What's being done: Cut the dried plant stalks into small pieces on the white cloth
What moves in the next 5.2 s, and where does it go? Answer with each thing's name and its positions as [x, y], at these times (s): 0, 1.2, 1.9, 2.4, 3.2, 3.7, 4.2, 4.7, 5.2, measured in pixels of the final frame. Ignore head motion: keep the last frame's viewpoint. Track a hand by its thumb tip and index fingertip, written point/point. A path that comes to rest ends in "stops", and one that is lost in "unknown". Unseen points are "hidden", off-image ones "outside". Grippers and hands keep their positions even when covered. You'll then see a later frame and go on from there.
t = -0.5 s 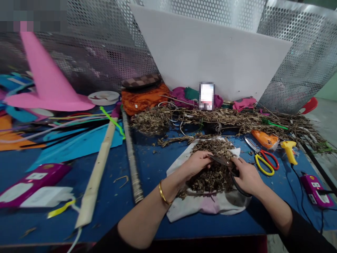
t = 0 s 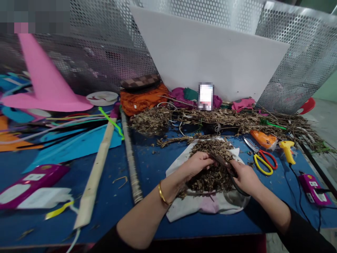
left hand: [217, 161]/[216, 165] [215, 158]/[216, 162] [215, 161]/[215, 164] [214, 156]/[215, 158] [214, 159]/[212, 165] [213, 161]/[213, 165] [216, 160]/[216, 164] [214, 160]/[217, 162] [215, 161]/[213, 165]

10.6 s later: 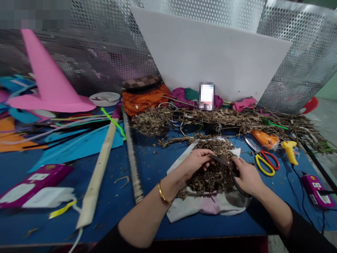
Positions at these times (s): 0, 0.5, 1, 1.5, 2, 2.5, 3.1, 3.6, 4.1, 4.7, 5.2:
left hand: [216, 157]/[216, 158] [219, 160]/[217, 164] [217, 164]/[215, 168] [218, 164]/[216, 168] [218, 161]/[216, 163] [218, 163]/[217, 165] [219, 164]/[217, 166] [217, 162]/[217, 162] [217, 164]/[218, 163] [221, 163]/[219, 164] [218, 166]/[218, 166]

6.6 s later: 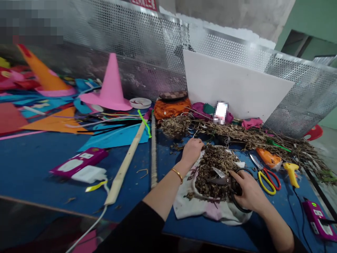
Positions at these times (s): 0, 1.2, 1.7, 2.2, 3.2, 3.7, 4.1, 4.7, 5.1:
long leafy bunch of dried stalks: [201, 145] [220, 148] [223, 153] [222, 154] [221, 154] [224, 159] [227, 161] stops
left hand: [201, 147]/[204, 149] [209, 150]/[214, 150] [215, 153]/[215, 152] [211, 148]/[211, 149] [216, 150]/[217, 149] [220, 158]/[221, 156] [223, 164]/[225, 154] [226, 165]/[229, 155] [223, 164]/[228, 157]
right hand: [238, 194]/[231, 172] [244, 153]/[242, 153] [243, 155]/[242, 156] [238, 157]/[236, 159] [223, 166]/[222, 170] [224, 167]/[223, 169] [233, 158]/[231, 160] stops

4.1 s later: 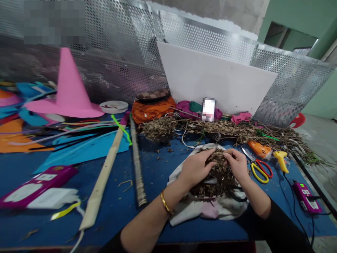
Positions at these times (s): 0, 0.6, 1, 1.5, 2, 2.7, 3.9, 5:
long leafy bunch of dried stalks: [219, 158] [219, 158] [219, 160] [219, 163] [216, 174] [204, 166] hidden [203, 167]
left hand: [215, 162]/[216, 151] [218, 162]/[220, 151] [215, 162]/[220, 154] [213, 161]/[216, 158] [214, 167]/[216, 166] [219, 166]/[224, 157] unknown
right hand: [225, 154]/[223, 157] [224, 155]/[222, 156] [223, 155]/[221, 156] [230, 156]/[229, 154] [186, 153]/[183, 149] [170, 150]/[166, 151] [173, 150]/[167, 154] [163, 157]/[158, 159]

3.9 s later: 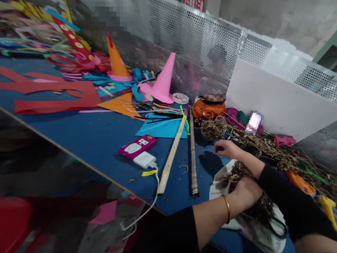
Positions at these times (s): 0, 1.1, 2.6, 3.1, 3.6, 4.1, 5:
large black scissors: [266, 212] [266, 212] [266, 212] [266, 212] [266, 212] [266, 212] [276, 210]
long leafy bunch of dried stalks: hidden [240, 178] [257, 175] [258, 179] [255, 176] [253, 175] [252, 174]
right hand: [221, 153]/[215, 154] [210, 155]/[206, 155] [187, 169]/[187, 169] [197, 171]/[196, 170] outside [277, 222]/[267, 192] [277, 221]/[270, 201]

